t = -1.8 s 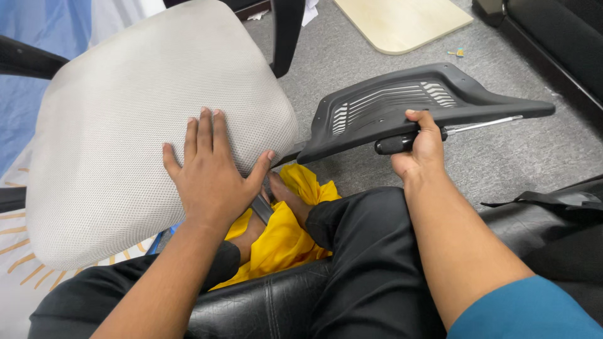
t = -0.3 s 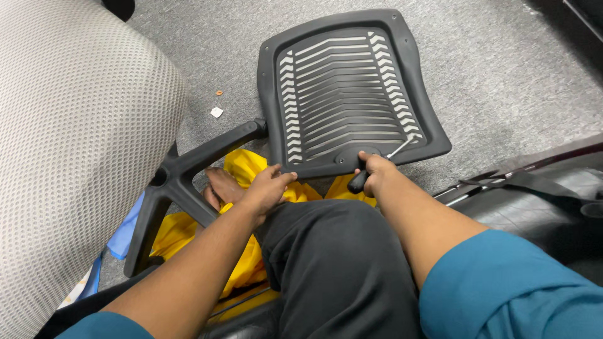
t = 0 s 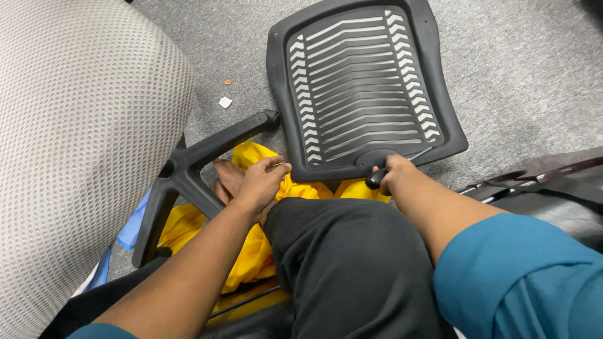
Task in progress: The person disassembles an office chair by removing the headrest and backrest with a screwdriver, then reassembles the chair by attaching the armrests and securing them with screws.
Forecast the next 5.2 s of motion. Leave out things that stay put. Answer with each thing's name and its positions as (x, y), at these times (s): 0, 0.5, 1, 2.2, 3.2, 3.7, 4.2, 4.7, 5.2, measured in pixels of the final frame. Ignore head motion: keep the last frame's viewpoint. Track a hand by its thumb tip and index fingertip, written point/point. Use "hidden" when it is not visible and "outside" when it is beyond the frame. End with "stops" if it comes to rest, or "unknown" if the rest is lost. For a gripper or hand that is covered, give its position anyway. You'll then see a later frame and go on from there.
black-handled screwdriver: (396, 169) (397, 143) (385, 151) hidden outside outside outside outside hidden
office chair with grey mesh seat and black armrests: (75, 141) (75, 141) (75, 141) (75, 141) (75, 141) (72, 98) (84, 105) (79, 103) (92, 99)
left hand: (289, 167)/(284, 159) (250, 170)/(252, 162) (180, 274)/(193, 250) outside outside outside unknown
right hand: (386, 155)/(384, 159) (399, 124)/(382, 133) (402, 101)/(365, 114) outside outside outside unknown

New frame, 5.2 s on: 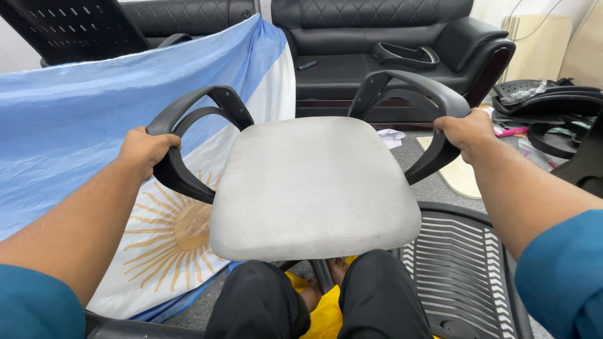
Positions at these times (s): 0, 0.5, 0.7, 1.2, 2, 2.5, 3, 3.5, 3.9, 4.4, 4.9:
office chair with grey mesh seat and black armrests: (314, 186) (315, 184) (316, 181) (323, 166) (331, 134) (333, 123) (330, 121) (323, 119) (328, 116) (326, 115) (324, 128)
left hand: (180, 145)/(166, 141) (184, 145)/(174, 141) (183, 143)/(171, 138) (181, 151)/(168, 139) (80, 109)/(163, 139) (96, 102)/(172, 145) (70, 83)/(164, 131) (34, 52)/(163, 98) (14, 16)/(158, 83) outside/(152, 89) (105, 75)/(166, 97)
right hand: (437, 128)/(452, 125) (440, 135)/(449, 128) (447, 134)/(457, 123) (473, 143)/(475, 129) outside/(512, 105) (557, 72)/(510, 94) outside/(518, 106) outside/(521, 71) outside/(536, 42) outside/(544, 40) outside/(512, 64)

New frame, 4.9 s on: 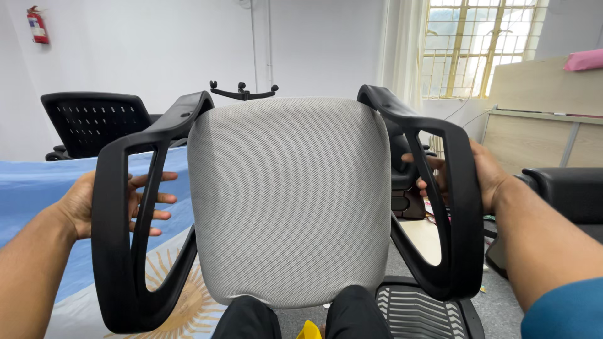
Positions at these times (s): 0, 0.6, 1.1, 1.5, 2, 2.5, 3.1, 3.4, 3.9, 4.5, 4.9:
office chair with grey mesh seat and black armrests: (290, 202) (287, 225) (286, 249) (289, 252) (295, 254) (298, 253) (305, 274) (299, 284) (299, 264) stops
left hand: (132, 164)/(170, 179) (124, 215)/(173, 238) (160, 229)/(178, 267) (171, 224)/(188, 248) (193, 199)/(203, 230) (193, 211)/(201, 223) (140, 274)/(194, 295) (151, 282)/(167, 305) (151, 258)/(167, 269) (156, 249)/(170, 229) (146, 230)/(168, 235)
right hand: (448, 127)/(401, 161) (443, 204)/(411, 224) (403, 221)/(399, 250) (410, 239)/(397, 248) (401, 216)/(393, 238) (411, 224)/(405, 236) (465, 249)/(420, 272) (462, 256)/(423, 286) (462, 236)/(421, 252) (458, 243)/(432, 234) (469, 202)/(440, 234)

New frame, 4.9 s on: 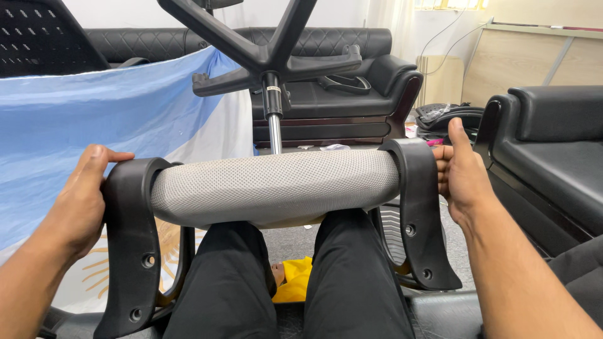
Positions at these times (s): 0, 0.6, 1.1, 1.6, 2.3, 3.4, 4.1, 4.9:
office chair with grey mesh seat and black armrests: (275, 186) (274, 185) (278, 186) (275, 192) (267, 236) (266, 235) (263, 233) (270, 240)
left hand: (100, 153)/(131, 161) (124, 155)/(159, 163) (135, 146)/(161, 164) (142, 167)/(153, 180) (101, 257)/(110, 253) (177, 227)/(171, 238) (172, 232)/(168, 242) (178, 232)/(172, 238)
right hand: (460, 123)/(425, 159) (400, 134)/(394, 144) (397, 132)/(396, 146) (388, 151)/(390, 164) (416, 226)/(405, 226) (428, 222)/(416, 228) (352, 185)/(374, 205) (368, 196)/(371, 218)

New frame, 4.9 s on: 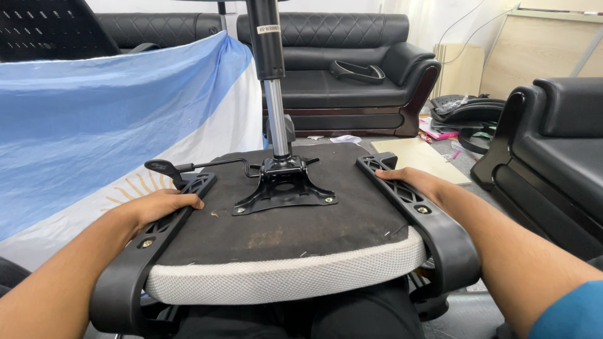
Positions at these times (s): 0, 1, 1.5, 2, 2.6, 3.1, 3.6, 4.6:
black-handled screwdriver: hidden hidden hidden hidden (146, 306) (151, 285) (136, 216) (191, 117)
office chair with grey mesh seat and black armrests: (285, 215) (300, 205) (307, 212) (303, 212) (290, 190) (284, 191) (285, 191) (297, 197)
left hand: (201, 205)/(195, 212) (215, 213)/(191, 194) (219, 219)/(190, 195) (213, 210)/(191, 197) (146, 254)/(143, 250) (158, 303)/(157, 294) (142, 200)/(146, 194) (179, 271)/(176, 222)
right hand: (377, 174)/(380, 195) (402, 181)/(401, 202) (413, 192)/(416, 218) (319, 190)/(322, 176) (186, 211)/(185, 194) (184, 209)/(186, 200) (184, 200)/(171, 179) (191, 98)/(199, 73)

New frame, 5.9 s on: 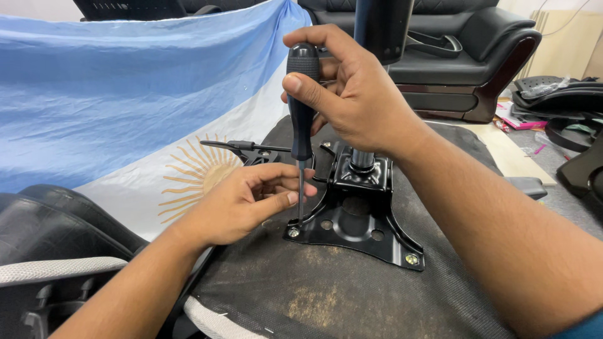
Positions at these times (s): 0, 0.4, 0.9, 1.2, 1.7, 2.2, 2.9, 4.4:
black-handled screwdriver: (301, 132) (295, 141) (293, 146) (288, 148) (267, 152) (163, 144) (136, 162) (134, 167)
left hand: (296, 197)/(313, 175) (294, 204)/(304, 188) (291, 209)/(300, 198) (288, 208)/(297, 198) (269, 199)/(285, 186) (187, 206)/(201, 191) (165, 229)/(183, 206) (192, 294)/(198, 224)
right hand: (292, 84)/(288, 44) (282, 100)/(276, 57) (284, 89)/(274, 66) (270, 91)/(273, 71) (250, 120)/(242, 56) (130, 99)/(127, 24) (102, 123)/(90, 59) (110, 149)/(90, 77)

